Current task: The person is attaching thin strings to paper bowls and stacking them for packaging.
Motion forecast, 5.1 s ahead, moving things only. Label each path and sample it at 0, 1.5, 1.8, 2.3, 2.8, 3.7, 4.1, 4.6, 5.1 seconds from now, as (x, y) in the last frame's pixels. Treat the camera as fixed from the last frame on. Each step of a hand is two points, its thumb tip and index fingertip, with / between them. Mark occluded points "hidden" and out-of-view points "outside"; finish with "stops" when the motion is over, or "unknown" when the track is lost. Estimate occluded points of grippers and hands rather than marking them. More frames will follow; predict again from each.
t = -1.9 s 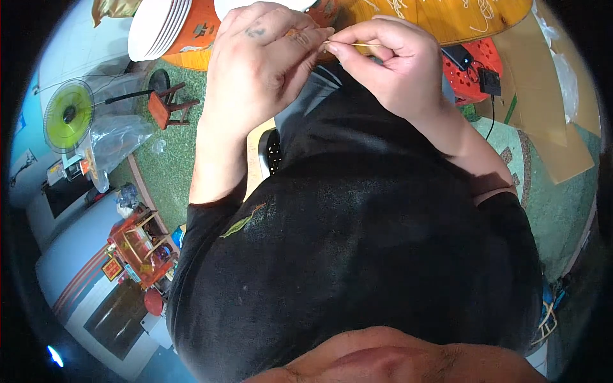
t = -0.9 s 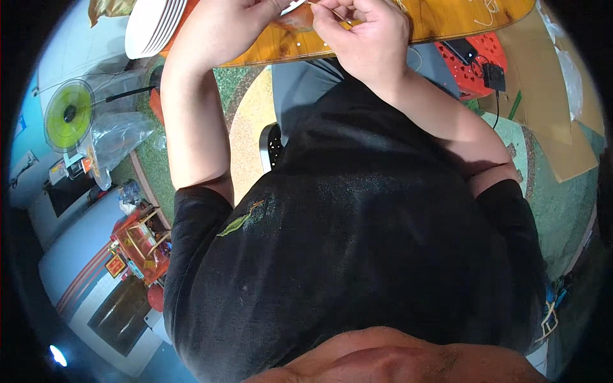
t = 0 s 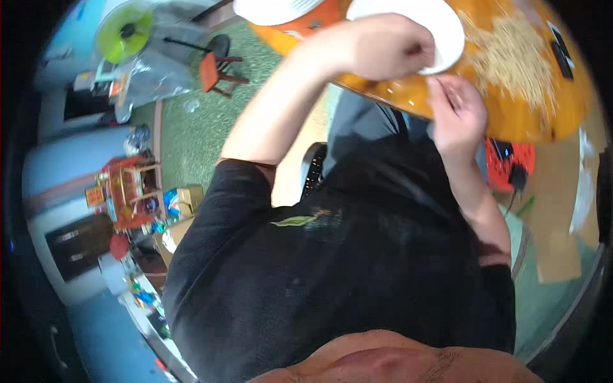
orange printed paper bowl with white inside: (412, 29) (420, 52) (431, 55) (434, 60) (431, 62) (426, 72) (425, 67) (419, 70) (425, 69)
thin beige handle string: (443, 86) (446, 77) (459, 60) (450, 60) (451, 64) (437, 73) (449, 75) (447, 76) (442, 71)
thin beige strand of string: hidden hidden hidden (484, 129) (474, 121) (463, 119) (459, 119) (456, 120) (463, 118)
left hand: (426, 64)/(426, 58) (433, 57)/(436, 50) (437, 65)/(442, 56) (444, 73)/(449, 55) (446, 65)/(440, 65) (443, 64)/(443, 65) (451, 74)/(450, 62) (450, 83)/(447, 74) (428, 67)/(433, 62)
right hand: (435, 82)/(437, 79) (462, 76)/(460, 72) (483, 70)/(485, 65) (467, 55)/(474, 51) (470, 58)/(481, 51) (455, 80)/(463, 79) (457, 77)/(455, 84) (453, 79)/(454, 84) (466, 79)/(464, 75)

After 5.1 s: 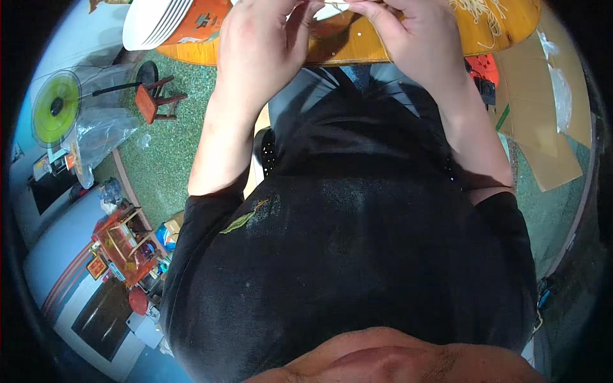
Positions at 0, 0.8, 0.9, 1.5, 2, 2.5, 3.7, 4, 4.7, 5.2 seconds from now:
orange printed paper bowl with white inside: (311, 11) (299, 19) (308, 24) (318, 18) (319, 18) (318, 22) (315, 22) (315, 22) (321, 24) (321, 21)
thin beige handle string: (333, 4) (340, 22) (334, 31) (352, 23) (353, 15) (346, 17) (343, 12) (343, 12) (347, 12) (349, 13)
thin beige strand of string: (383, 46) hidden hidden hidden hidden hidden (375, 66) (376, 59) hidden hidden
left hand: (316, 7)/outside (335, 39)/(324, 24) (354, 23)/(338, 11) (339, 0)/outside (332, 1)/outside outside (334, 13)/(332, 9) (336, 13)/(332, 9) outside outside
right hand: (368, 0)/outside outside outside (359, 28)/(359, 20) (351, 21)/(360, 22) (354, 18)/(364, 24) (350, 6)/(346, 16) (354, 4)/(348, 16) (362, 12)/(371, 9) (370, 6)/outside

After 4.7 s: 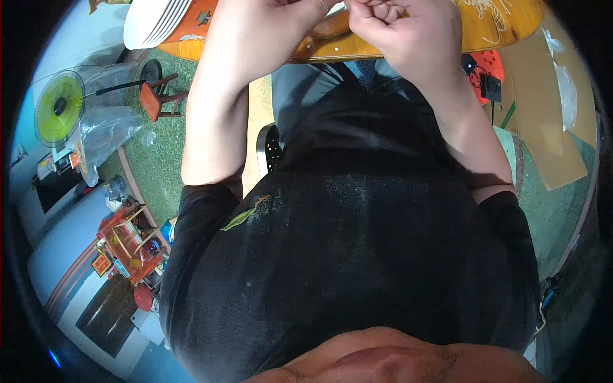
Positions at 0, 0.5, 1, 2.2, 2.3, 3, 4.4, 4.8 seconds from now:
orange printed paper bowl with white inside: (321, 19) (321, 16) (327, 9) outside outside outside stops
thin beige handle string: (345, 5) (347, 6) outside hidden hidden (238, 9) outside outside
thin beige strand of string: hidden hidden (387, 44) (354, 54) (353, 56) (380, 22) hidden (375, 11)
left hand: outside outside outside (342, 16)/(336, 14) (341, 17)/(335, 16) (241, 12)/(228, 5) (409, 21)/outside (345, 28)/(345, 22)
right hand: (362, 6)/(371, 3) outside (387, 8)/(397, 6) (383, 90)/(389, 81) (380, 93)/(381, 76) (493, 83)/(483, 86) outside (409, 14)/outside

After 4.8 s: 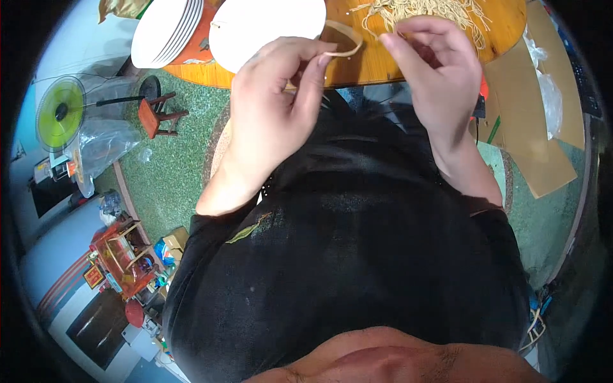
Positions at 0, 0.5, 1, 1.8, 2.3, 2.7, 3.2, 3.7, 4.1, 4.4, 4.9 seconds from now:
orange printed paper bowl with white inside: (267, 27) (267, 27) (271, 28) (281, 32) (286, 35) (291, 50) (285, 48) (279, 41) stops
thin beige handle string: (218, 26) (218, 26) (224, 24) (323, 38) (319, 38) (322, 43) (325, 38) (326, 35) (326, 36) (325, 35) (317, 29)
thin beige strand of string: (354, 46) (322, 63) hidden hidden hidden hidden hidden hidden hidden hidden hidden
left hand: (329, 62)/(328, 57) (324, 77)/(319, 74) (326, 51)/(315, 31) (315, 50)/(319, 36) (315, 41)/(321, 33) (323, 44)/(320, 40) (311, 32)/(304, 30) (310, 41)/(313, 34) (309, 42)/(316, 33) (307, 38)/(309, 31) (308, 34)/(310, 27)
right hand: (386, 45)/(391, 22) (339, 72)/(336, 60) unknown

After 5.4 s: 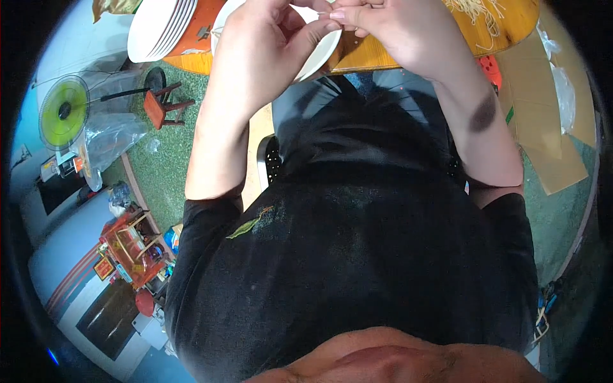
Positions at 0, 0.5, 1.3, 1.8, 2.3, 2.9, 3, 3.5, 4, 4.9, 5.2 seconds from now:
orange printed paper bowl with white inside: (279, 31) (283, 32) (289, 28) (299, 36) (299, 34) (296, 32) (300, 31) (304, 33) (306, 44) (295, 40) (297, 39)
thin beige handle string: (330, 14) (339, 17) (344, 24) (347, 24) (351, 25) (358, 34) (347, 20) (350, 20) (356, 21) (368, 21) (374, 23)
left hand: (336, 26)/outside (334, 29)/(326, 17) (329, 32)/(326, 23) (341, 19)/(346, 21) (339, 24)/(343, 29) (336, 21)/(328, 18) (333, 21)/(326, 16) (346, 12)/outside (364, 3)/outside (363, 27)/(358, 9) (363, 30)/(356, 10)
right hand: (341, 10)/outside (350, 14)/(358, 12) (359, 25)/outside (366, 35)/(376, 27) (367, 31)/(376, 25) (403, 61)/(398, 61) (380, 31)/(376, 31) (371, 15)/(362, 12) (364, 21)/(362, 21) (387, 15)/(373, 20) (394, 17)/(380, 21)

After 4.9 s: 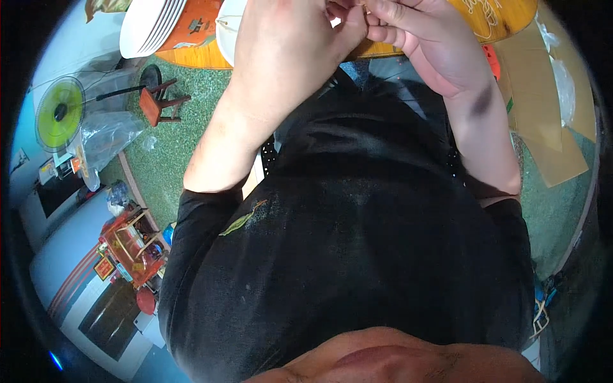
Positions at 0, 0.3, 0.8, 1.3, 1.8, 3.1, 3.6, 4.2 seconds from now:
orange printed paper bowl with white inside: (285, 27) (288, 26) (284, 30) (284, 29) (287, 32) outside hidden hidden
thin beige handle string: (361, 5) (367, 7) (360, 9) (363, 11) (359, 12) outside outside hidden
left hand: (356, 11)/outside (355, 14)/outside (348, 9)/outside (353, 16)/outside (355, 3)/outside (325, 36)/(294, 7) (211, 13)/(188, 26) unknown
right hand: outside/(366, 4) (388, 1)/(374, 6) outside/(367, 5) (372, 16)/(377, 14) (366, 25)/(367, 18) (399, 26)/outside unknown

